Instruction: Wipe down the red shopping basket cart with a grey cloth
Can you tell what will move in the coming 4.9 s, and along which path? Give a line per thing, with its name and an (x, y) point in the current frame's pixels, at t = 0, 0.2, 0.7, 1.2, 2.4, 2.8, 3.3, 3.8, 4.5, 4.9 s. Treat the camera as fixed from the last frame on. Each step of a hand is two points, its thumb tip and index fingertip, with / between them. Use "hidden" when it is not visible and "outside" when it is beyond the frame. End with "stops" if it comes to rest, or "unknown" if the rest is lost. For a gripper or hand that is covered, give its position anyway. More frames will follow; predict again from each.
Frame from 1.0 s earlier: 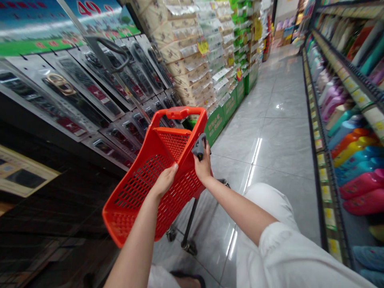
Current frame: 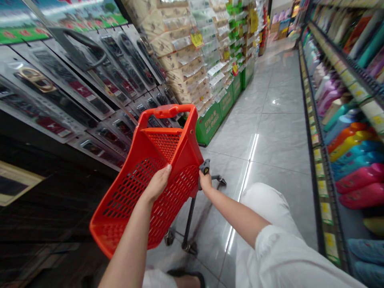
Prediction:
grey cloth: (205, 168) (209, 170) (205, 178) (198, 191) (209, 177) (207, 166) (202, 144) (205, 136) (187, 134) (180, 153)
left hand: (174, 166)/(182, 170) (175, 165)/(182, 169) (175, 164)/(179, 173) (174, 164)/(176, 176) (175, 167)/(179, 178) (174, 167)/(182, 175) (175, 166)/(182, 173) (179, 160)/(185, 168) (176, 164)/(183, 173) (168, 161)/(181, 159)
right hand: (201, 168)/(202, 165) (206, 167)/(204, 168) (202, 180)/(203, 178) (199, 185)/(200, 182) (206, 168)/(207, 170) (204, 162)/(204, 161) (198, 149)/(197, 144) (200, 142)/(199, 138) (192, 143)/(183, 131) (189, 160)/(173, 152)

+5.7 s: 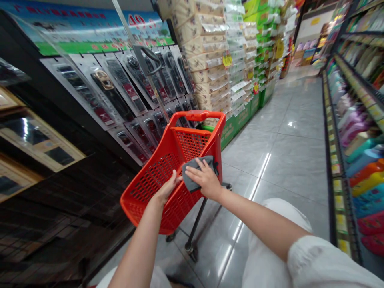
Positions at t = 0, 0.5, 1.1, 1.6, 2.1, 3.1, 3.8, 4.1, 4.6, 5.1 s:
red shopping basket cart: (176, 168) (177, 165) (178, 167) (179, 167) (179, 166) (183, 161) (185, 165) (188, 165) stops
grey cloth: (194, 173) (223, 147) (202, 169) (184, 204) (225, 160) hidden hidden hidden (212, 161) (212, 172)
left hand: (178, 170)/(194, 178) (178, 170)/(195, 179) (179, 170)/(198, 176) (177, 170)/(196, 178) (184, 169)/(195, 173) (190, 169)/(196, 170) (206, 165)/(207, 164) (211, 162)/(212, 162) (206, 161)/(207, 162) unknown
right hand: (200, 179)/(184, 173) (223, 153)/(220, 140) (210, 175)/(197, 166) (185, 206)/(174, 203) (224, 165)/(227, 155) unknown

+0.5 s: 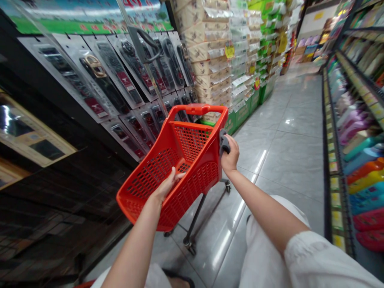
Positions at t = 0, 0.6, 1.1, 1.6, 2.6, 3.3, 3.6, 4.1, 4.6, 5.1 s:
red shopping basket cart: (176, 162) (177, 164) (178, 164) (178, 162) (182, 158) (185, 161) (187, 161) (187, 160) stops
grey cloth: (224, 143) (202, 166) (183, 202) (226, 156) hidden hidden hidden (212, 158) (212, 169) (206, 182)
left hand: (177, 167)/(195, 176) (178, 167)/(197, 173) (176, 166)/(195, 175) (183, 166)/(195, 170) (190, 166)/(195, 167) (206, 162)/(207, 161) (212, 159)/(212, 159) (207, 158)/(207, 158) unknown
right hand: (224, 150)/(222, 136) (210, 173)/(197, 163) (184, 204)/(172, 202) (225, 162)/(227, 152) unknown

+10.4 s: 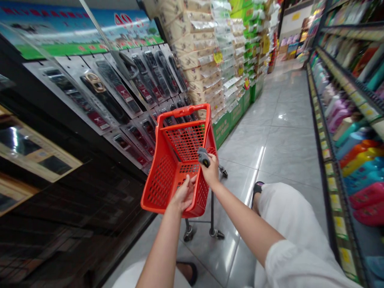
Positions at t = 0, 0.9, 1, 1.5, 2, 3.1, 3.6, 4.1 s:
grey cloth: (204, 157) (209, 157) (208, 164) (198, 219) (209, 167) (211, 162) (212, 192) (209, 184)
right hand: (201, 162)/(202, 154) (208, 162)/(206, 157) (207, 168)/(204, 162) (200, 224)/(192, 211) (205, 171)/(210, 161) (206, 167)/(208, 161) (208, 197)/(207, 191) (205, 189)/(209, 179)

